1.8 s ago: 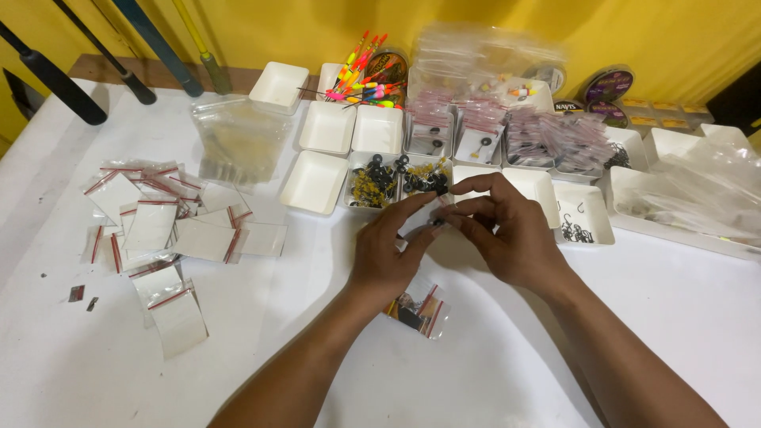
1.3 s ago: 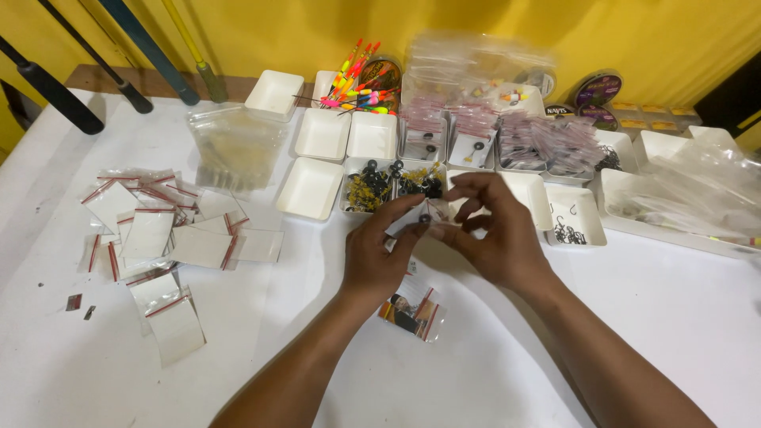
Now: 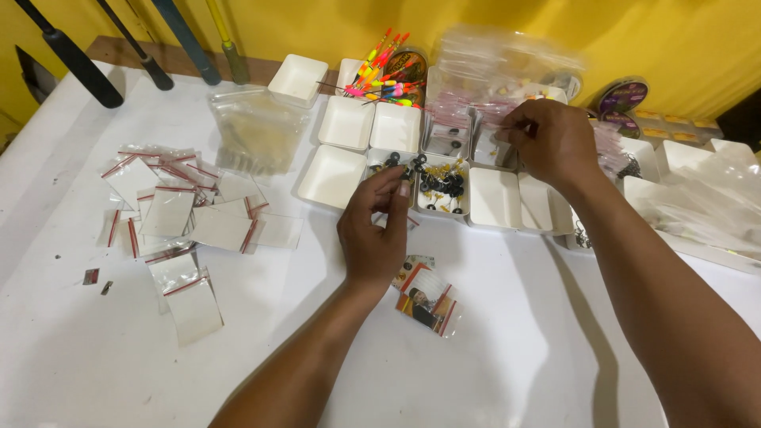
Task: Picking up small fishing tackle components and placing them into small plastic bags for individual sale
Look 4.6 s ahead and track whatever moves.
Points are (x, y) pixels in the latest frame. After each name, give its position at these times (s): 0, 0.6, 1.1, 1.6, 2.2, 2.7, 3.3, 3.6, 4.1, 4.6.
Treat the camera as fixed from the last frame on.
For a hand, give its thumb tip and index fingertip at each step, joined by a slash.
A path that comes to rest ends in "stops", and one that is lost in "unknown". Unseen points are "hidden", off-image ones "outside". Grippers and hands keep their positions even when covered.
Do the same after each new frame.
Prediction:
small zip bag with portrait-printed card: (428, 308) (428, 308) (428, 308) (423, 305) (427, 311) (426, 309) (461, 249) (461, 246) (463, 244) (469, 246)
left hand: (399, 187)/(399, 170) (405, 190)/(406, 173) (409, 190)/(408, 173) (412, 194)/(411, 178) (426, 201)/(424, 182) (426, 202)/(425, 182) (493, 276)/(479, 209) (474, 247)/(473, 229) (448, 238)/(467, 234) (461, 244)/(477, 239)
right hand: (514, 132)/(509, 126) (505, 137)/(508, 125) (491, 186)/(495, 154) (445, 324)/(425, 287) (445, 339)/(438, 307) (452, 314)/(456, 319) (505, 240)/(501, 245) (512, 236)/(498, 234) (502, 252)/(500, 233) (484, 260)/(490, 250)

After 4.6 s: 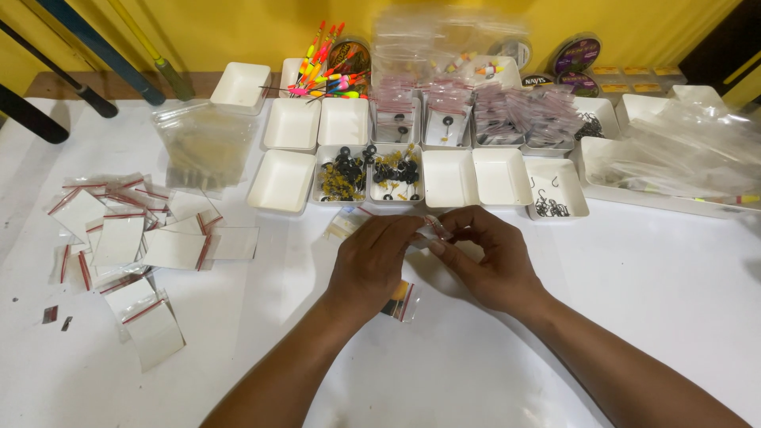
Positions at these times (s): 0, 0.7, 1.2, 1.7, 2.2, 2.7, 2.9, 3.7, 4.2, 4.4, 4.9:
small zip bag with portrait-printed card: (426, 233) (425, 238) (416, 236) (386, 217) (368, 203) (374, 207) (378, 209) (384, 211) stops
left hand: (407, 233)/(423, 225) (432, 250)/(427, 217) (428, 250)/(423, 218) (399, 225)/(391, 195) (382, 207)/(365, 184) (389, 214)/(374, 188) (391, 217)/(379, 191) (395, 220)/(383, 194) stops
right hand: (435, 246)/(441, 235) (430, 244)/(430, 247) (427, 249)/(432, 241) (439, 216)/(436, 205) (406, 227)/(412, 197) (411, 209)/(425, 204) (412, 218)/(420, 205) (417, 213)/(420, 206) (414, 215)/(419, 207) (415, 214)/(420, 202) (413, 190)/(417, 189)

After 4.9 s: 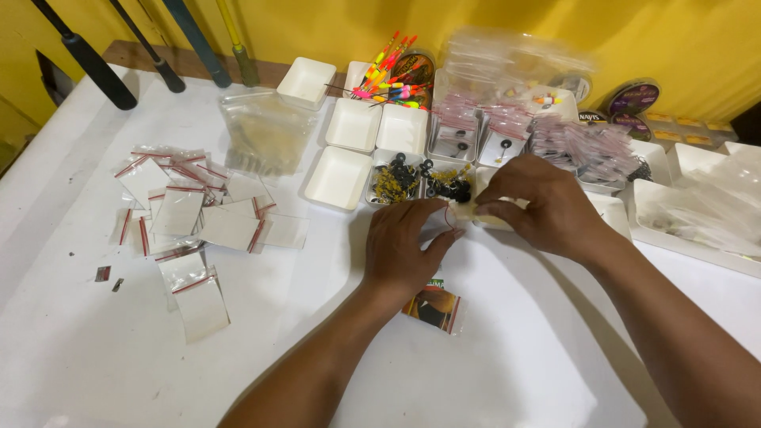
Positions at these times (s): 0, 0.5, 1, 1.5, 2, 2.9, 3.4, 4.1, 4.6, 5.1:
small zip bag with portrait-printed card: (440, 221) (447, 226) (454, 232) (460, 239) (455, 239) (465, 241) (521, 157) (495, 150) (508, 149) (508, 149)
black ring tackle piece with yellow beads: (472, 210) (512, 208) (495, 223) (473, 236) (456, 239) (480, 247) (537, 159) (524, 153) (514, 150) (514, 150)
left hand: (452, 229)/(444, 203) (462, 232)/(456, 204) (472, 240)/(463, 212) (474, 246)/(468, 220) (467, 244)/(460, 216) (475, 245)/(476, 223) (458, 223)/(446, 194) (416, 195)/(411, 182) (417, 193)/(413, 181) (422, 202)/(416, 186)
right hand: (477, 205)/(481, 204) (522, 208)/(526, 187) (505, 230)/(521, 213) (484, 238)/(490, 229) (474, 246)/(499, 208) (490, 233)/(489, 234) (544, 149)/(551, 142) (521, 137)/(517, 133) (482, 206)/(488, 170) (433, 343)/(444, 305)

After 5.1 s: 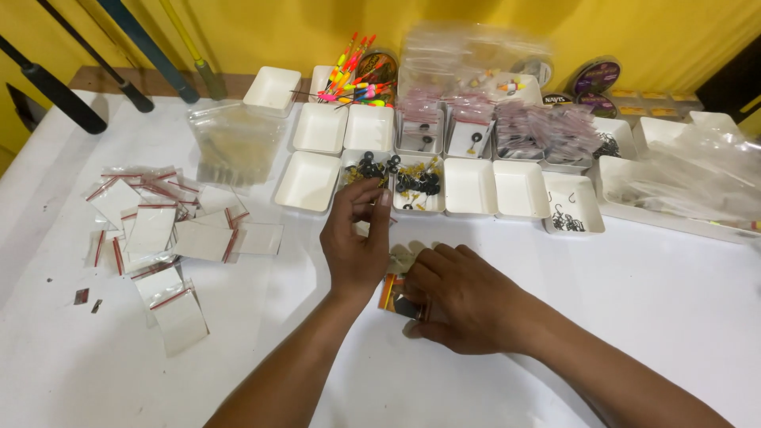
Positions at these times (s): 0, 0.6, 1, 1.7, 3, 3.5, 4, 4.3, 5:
small zip bag with orange and black card: (402, 298) (432, 250) (440, 241) (440, 230) (447, 225) (446, 234) (431, 244) stops
left hand: (383, 198)/(377, 183) (408, 208)/(400, 191) (444, 244)/(450, 225) (423, 219)/(431, 217) (428, 226)/(434, 219) (458, 253)/(443, 202) (436, 246)/(438, 216) (438, 248)/(445, 221) (438, 248)/(446, 220)
right hand: (408, 336)/(416, 297) (458, 255)/(445, 241) (464, 249)/(455, 238) (461, 230)/(464, 237) (465, 224)/(471, 221) (464, 220)/(463, 230) (440, 254)/(439, 237) (442, 255)/(443, 243) (443, 253)/(443, 243)

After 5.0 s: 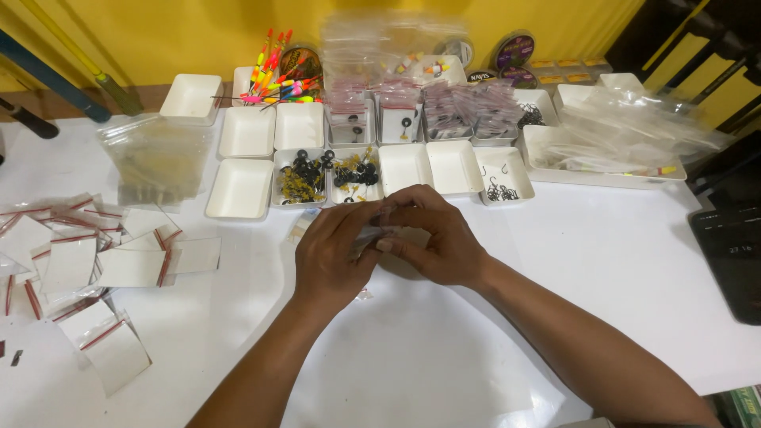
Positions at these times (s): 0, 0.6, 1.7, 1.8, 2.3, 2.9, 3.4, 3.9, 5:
small zip bag with orange and black card: (373, 233) (322, 203) (277, 192) (277, 192) (282, 191) (280, 191) (314, 194) (330, 197) (331, 208)
black ring tackle piece with yellow beads: hidden hidden hidden hidden hidden hidden (367, 161) (366, 171) (335, 192)
left hand: (377, 235)/(378, 207) (345, 201)/(326, 178) (318, 183)/(292, 167) (318, 184)/(294, 168) (324, 184)/(298, 169) (324, 186)/(300, 168) (352, 198)/(332, 177) (361, 204)/(344, 175) (366, 213)/(353, 180)
right hand: (378, 240)/(378, 230) (395, 177)/(388, 161) (374, 190)/(368, 171) (372, 193)/(367, 172) (372, 191)/(368, 176) (364, 180)/(368, 174) (396, 164)/(392, 162) (399, 171)/(387, 169) (367, 198)/(356, 199)

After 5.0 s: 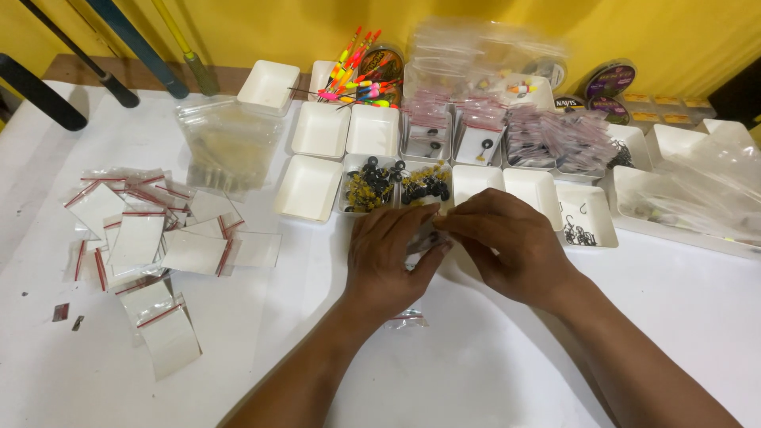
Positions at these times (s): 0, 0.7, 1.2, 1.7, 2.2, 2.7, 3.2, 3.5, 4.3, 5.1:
small zip bag with orange and black card: (424, 239) (435, 234) (497, 145) (474, 145) stops
small zip bag with green and white card: (409, 315) (409, 315) (409, 315) (409, 315) (409, 315) (401, 300) (398, 290) (428, 242) (443, 244) (442, 250)
black ring tackle piece with yellow beads: (434, 225) (444, 235) (511, 144) (502, 144) (494, 144) (486, 143) stops
left hand: (442, 240)/(439, 205) (454, 246)/(441, 204) (392, 208)/(380, 184) (381, 204)/(375, 186) (378, 203)/(373, 186) (375, 202)/(371, 185) (374, 202)/(370, 186) (397, 211)/(394, 195) (426, 229)/(434, 222) (453, 259)/(453, 228)
right hand: (451, 228)/(441, 228) (451, 229)/(451, 224) (520, 134)/(520, 121) (496, 140)/(493, 130) (488, 142)/(491, 125) (402, 338)/(391, 285) (413, 298)/(401, 285) (454, 230)/(440, 224) (467, 231)/(468, 235) (452, 264)/(478, 236)

